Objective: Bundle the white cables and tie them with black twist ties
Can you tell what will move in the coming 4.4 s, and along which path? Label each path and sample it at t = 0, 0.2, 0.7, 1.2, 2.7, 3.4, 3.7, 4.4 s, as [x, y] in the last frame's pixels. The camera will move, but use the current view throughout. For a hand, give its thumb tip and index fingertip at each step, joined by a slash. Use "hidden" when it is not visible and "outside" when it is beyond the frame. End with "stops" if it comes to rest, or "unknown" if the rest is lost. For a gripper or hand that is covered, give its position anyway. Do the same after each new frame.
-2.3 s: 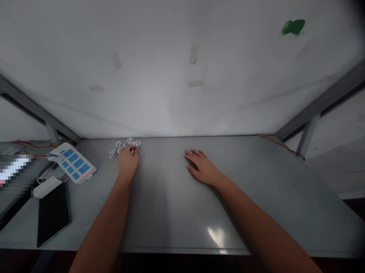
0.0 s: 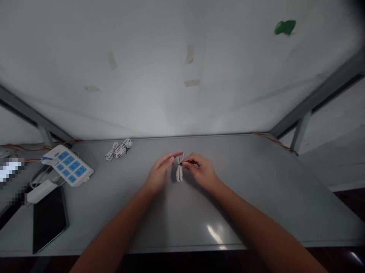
white cable: [180, 167] [178, 165] [182, 165] [181, 160] [164, 155] [193, 153] [220, 144] [223, 147]
white cable: [119, 150] [119, 150] [119, 150] [119, 150] [119, 150] [119, 150] [121, 148] [172, 160]
black twist tie: [181, 164] [183, 163] [183, 163] [183, 159] [224, 174] [223, 177] stops
left hand: [174, 157]/[181, 154] [184, 168]/[185, 157] [176, 160]/[170, 143] [180, 162]/[179, 150] [169, 154]/[169, 157] [157, 157]/[155, 149] [131, 154]/[124, 149] [174, 161]/[174, 160]
right hand: [185, 163]/[183, 165] [186, 161]/[184, 164] [186, 161]/[184, 165] [188, 159]/[186, 162] [218, 160]/[229, 159] [199, 149]/[199, 148] [222, 144]/[224, 141] [183, 161]/[183, 165]

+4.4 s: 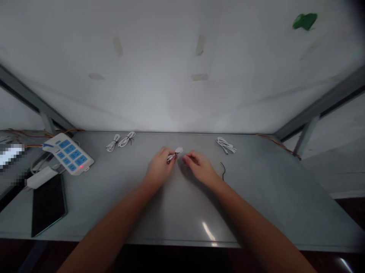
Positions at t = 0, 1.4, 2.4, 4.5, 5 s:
white cable: [174, 155] [182, 159] [179, 161] [216, 141] [212, 142]
white cable: [127, 140] [127, 140] [127, 140] [130, 137] [166, 151]
black twist tie: [175, 154] [184, 156] [185, 158] [229, 175] [229, 175]
black twist tie: [130, 140] [130, 140] [130, 140] hidden [169, 157]
left hand: [175, 156]/[175, 155] [177, 154]/[183, 169] [182, 161]/[183, 164] [131, 144]/[129, 138] [165, 156]/[167, 152]
right hand: [184, 156]/[184, 161] [188, 157]/[187, 160] [190, 158]/[188, 162] [216, 142]/[213, 139] [191, 155]/[188, 156]

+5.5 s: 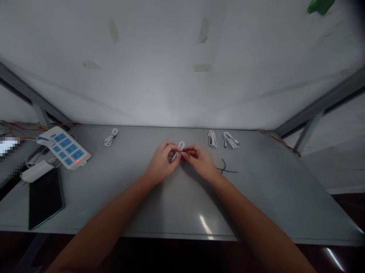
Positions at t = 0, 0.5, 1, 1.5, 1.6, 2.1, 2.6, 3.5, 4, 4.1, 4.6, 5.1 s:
white cable: [178, 151] [180, 150] [174, 160] [185, 154] [183, 148] [183, 158] [178, 158] [163, 151] [174, 156] [182, 147] [207, 139] [209, 139]
white cable: [111, 137] [111, 137] [111, 137] [111, 137] [111, 137] [111, 137] [111, 137] [111, 137] [111, 137] [111, 137] [117, 137] [180, 150]
black twist tie: [181, 152] [183, 149] [181, 160] [187, 150] [189, 149] [188, 152] [183, 154] [229, 177] stops
left hand: [181, 156]/[181, 152] [183, 162]/[185, 150] [180, 150]/[176, 143] [184, 159]/[189, 168] [178, 154]/[187, 153] [191, 172]/[191, 149] [181, 151]/[181, 155] [166, 145]/[163, 147] unknown
right hand: [181, 152]/[183, 151] [185, 149]/[185, 150] [181, 161]/[179, 163] [191, 149]/[189, 152] [191, 150]/[189, 153] [186, 154]/[188, 158] [186, 154]/[183, 157] [218, 170]/[231, 175] [186, 162]/[176, 157] [190, 155]/[185, 152] [207, 146]/[207, 140] [182, 150]/[180, 154]

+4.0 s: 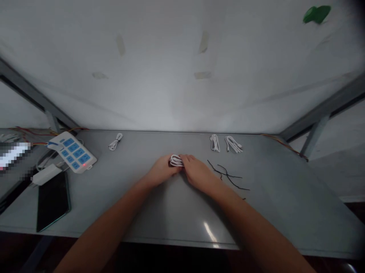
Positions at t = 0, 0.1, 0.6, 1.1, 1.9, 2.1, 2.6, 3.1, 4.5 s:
white cable: [176, 161] [185, 152] [210, 143] stops
white cable: [116, 142] [116, 142] [121, 141] [182, 155] [188, 156] [188, 158] [181, 163] stops
black twist tie: hidden hidden hidden [181, 155] [189, 155] [190, 157] [183, 165] [185, 162] [189, 164]
right hand: [189, 167]/[179, 161] [192, 159]/[187, 156] [210, 150]/[209, 144] [184, 155]/[183, 159] [188, 157]/[189, 155] [189, 159]/[189, 157] [186, 166]/[185, 167] [188, 163]/[185, 165] [192, 165]/[191, 159]

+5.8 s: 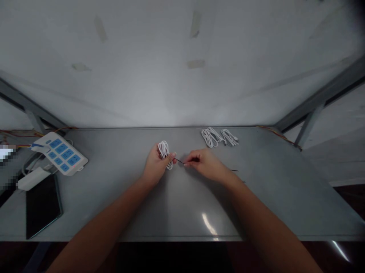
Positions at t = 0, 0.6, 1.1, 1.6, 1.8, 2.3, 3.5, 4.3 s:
white cable: [165, 154] [156, 152] [168, 153] [166, 155] [167, 155] [170, 153] [172, 149] [173, 150]
black twist tie: [180, 161] [218, 160] [215, 160] stops
left hand: [176, 153]/[166, 151] [162, 141]/[160, 147] [168, 149]/[173, 149] [173, 156]/[172, 149] [171, 154]/[170, 147] [173, 153]/[169, 145] [174, 157]/[176, 150] [162, 156]/[169, 155]
right hand: [186, 164]/[184, 166] [222, 160]/[223, 161] [187, 161]/[186, 162] [175, 156]/[175, 154] [173, 156]/[174, 156] [177, 152]/[179, 154] [169, 164]/[173, 153] [179, 150]/[179, 152]

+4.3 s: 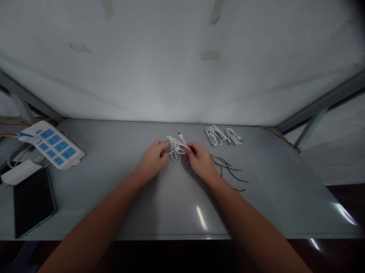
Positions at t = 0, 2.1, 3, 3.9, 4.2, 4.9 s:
white cable: [176, 146] [174, 140] [169, 138] [172, 141] [177, 139] [175, 140]
left hand: [165, 152]/[172, 152] [129, 143]/[127, 144] [129, 128]/[131, 139] [111, 127]/[110, 131] [147, 132]/[147, 141] [172, 148]/[176, 145]

